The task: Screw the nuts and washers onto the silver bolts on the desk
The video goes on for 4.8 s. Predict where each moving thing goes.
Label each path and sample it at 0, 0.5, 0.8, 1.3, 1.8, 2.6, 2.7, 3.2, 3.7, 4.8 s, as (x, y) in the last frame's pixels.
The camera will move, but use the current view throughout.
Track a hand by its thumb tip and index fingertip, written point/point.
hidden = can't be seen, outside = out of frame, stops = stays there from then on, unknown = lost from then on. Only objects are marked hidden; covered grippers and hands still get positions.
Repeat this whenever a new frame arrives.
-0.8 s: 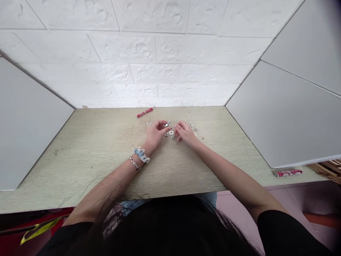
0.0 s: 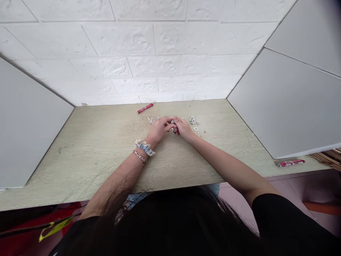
left hand: (175, 126)/(175, 123) (174, 124)/(171, 128) (174, 123)/(171, 130) (173, 123)/(171, 130) (173, 122)/(169, 130) (171, 119)/(169, 132) stops
right hand: (173, 115)/(174, 127) (174, 116)/(175, 128) (172, 116)/(174, 130) (170, 118)/(173, 128) (170, 121)/(171, 126) (170, 126)/(170, 123) stops

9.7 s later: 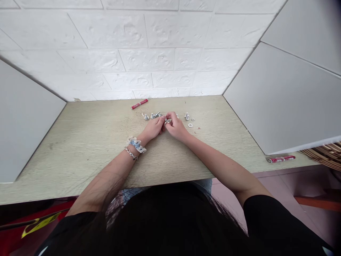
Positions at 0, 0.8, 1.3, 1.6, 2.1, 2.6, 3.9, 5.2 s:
right hand: (166, 123)/(165, 118) (166, 123)/(166, 120) (165, 123)/(165, 119) (165, 122)/(165, 121) (166, 122)/(165, 121) (166, 119)/(166, 122) (166, 120)/(166, 122) (166, 118)/(169, 124)

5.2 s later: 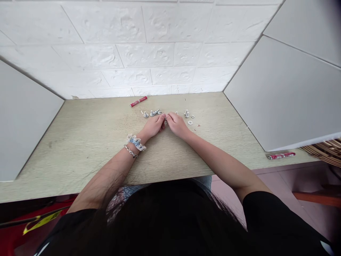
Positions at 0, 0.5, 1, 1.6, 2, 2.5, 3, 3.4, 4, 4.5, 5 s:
right hand: (166, 115)/(169, 122) (166, 118)/(166, 121) (165, 122)/(167, 118) (166, 115)/(168, 122) (166, 117)/(168, 118) (165, 115)/(167, 122) (166, 113)/(168, 122) (164, 118)/(166, 118) (165, 114)/(167, 123) (164, 117)/(164, 120) (163, 118)/(163, 120)

